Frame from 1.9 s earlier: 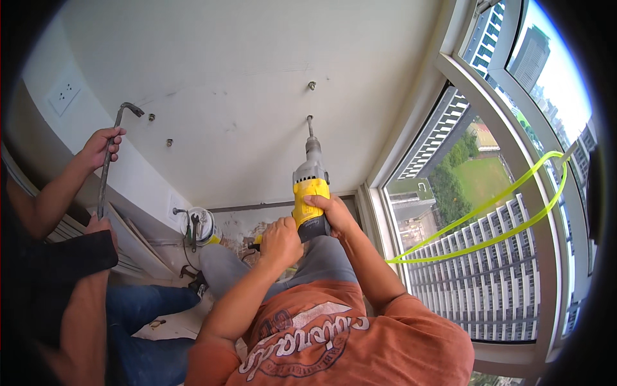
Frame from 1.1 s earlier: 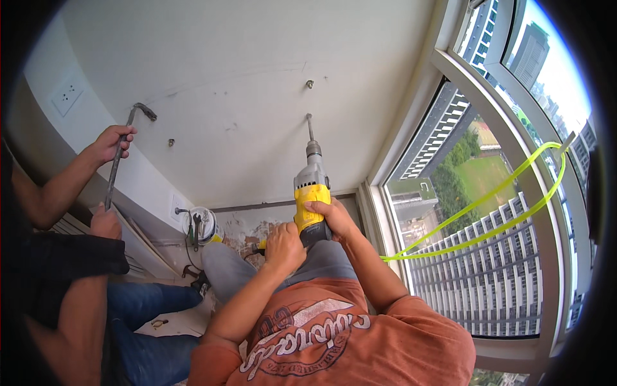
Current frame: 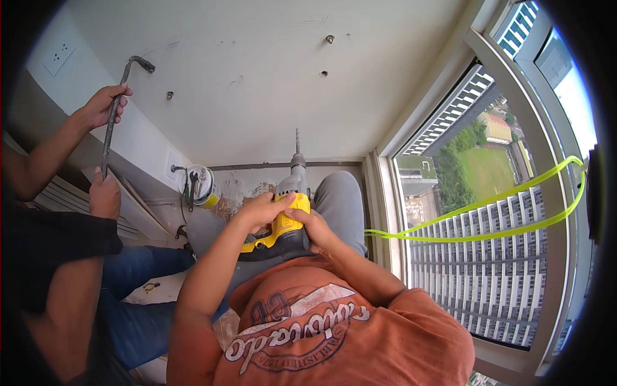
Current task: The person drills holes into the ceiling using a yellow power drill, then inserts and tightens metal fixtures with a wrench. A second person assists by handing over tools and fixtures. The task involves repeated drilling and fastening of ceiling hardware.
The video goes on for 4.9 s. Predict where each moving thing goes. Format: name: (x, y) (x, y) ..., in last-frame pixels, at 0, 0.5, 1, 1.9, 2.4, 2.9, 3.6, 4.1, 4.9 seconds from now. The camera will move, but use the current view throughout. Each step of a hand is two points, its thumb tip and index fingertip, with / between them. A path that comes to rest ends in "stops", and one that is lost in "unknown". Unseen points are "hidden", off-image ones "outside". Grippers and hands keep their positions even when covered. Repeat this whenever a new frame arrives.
yellow power drill: (291, 205) (288, 206) (284, 216) (267, 206) (271, 211) (272, 218) (265, 214) (261, 204) (261, 204)
left hand: (294, 195)/(282, 198) (306, 211)/(284, 188) (306, 225)/(287, 188) (283, 217)/(275, 196) (288, 216)/(284, 199) (284, 219)/(280, 204) (275, 209)/(272, 205) (211, 118)/(206, 113) (184, 89)/(181, 89)
right hand: (289, 210)/(280, 210) (282, 228)/(282, 212) (294, 235)/(296, 213) (335, 185)/(337, 179) (343, 181)/(346, 173) (342, 179)/(348, 172) (333, 180)/(339, 172) (327, 181)/(330, 174) (290, 5)/outside

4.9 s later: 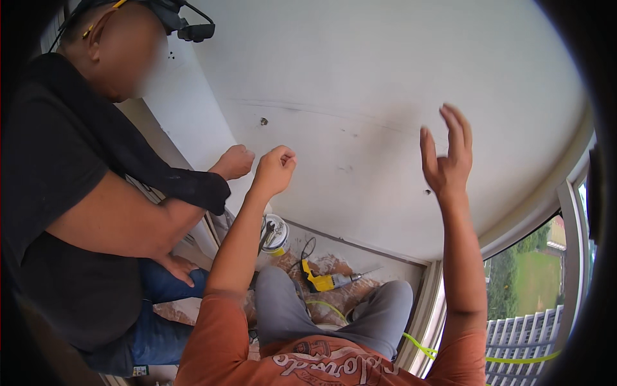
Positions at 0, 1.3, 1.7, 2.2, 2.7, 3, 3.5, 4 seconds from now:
left hand: (297, 163)/(293, 159) (265, 125)/(259, 130) (266, 124)/(263, 133) (263, 126)/(262, 132) (265, 125)/(261, 127) (263, 127)/(259, 131) (255, 120)/(258, 129) (265, 126)/(259, 129)
right hand: (428, 131)/(442, 113) (401, 67)/(415, 42) unknown

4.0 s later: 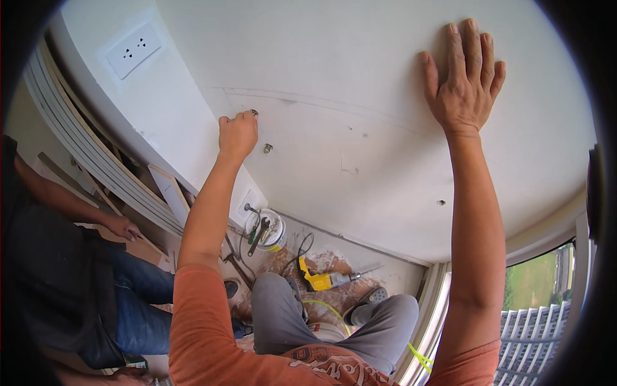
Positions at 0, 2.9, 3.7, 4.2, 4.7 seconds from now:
brass sleeve anchor bolt: hidden (285, 246) (353, 310) (373, 292) (437, 214)
left hand: (255, 117)/(249, 119) (281, 254)/(285, 250) (346, 319)/(353, 311) (361, 305)/(363, 298) (280, 279)/(280, 275)

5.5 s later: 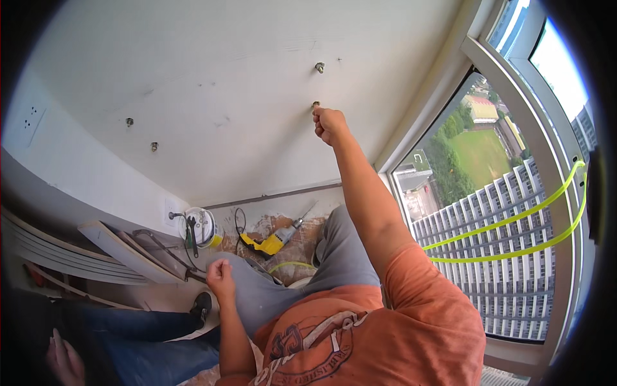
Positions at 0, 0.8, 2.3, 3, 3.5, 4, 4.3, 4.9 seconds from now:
brass sleeve anchor bolt: (315, 107) (315, 106) (320, 112) (324, 110) (334, 110) (323, 114) (329, 115) (316, 114)
left hand: (224, 261)/(224, 260) (232, 259)/(231, 258) (235, 258)/(234, 257) (218, 258)/(219, 256) (210, 234)/(210, 232) (202, 234)/(203, 235) (224, 210)/(221, 208) (319, 130)/(316, 130)
right hand: (315, 107)/(314, 113) (315, 105)/(312, 116) (322, 115)/(316, 121) (326, 110)/(323, 118) (337, 109)/(331, 115) (331, 114)/(323, 121) (343, 121)/(336, 128) (326, 111)/(324, 118)

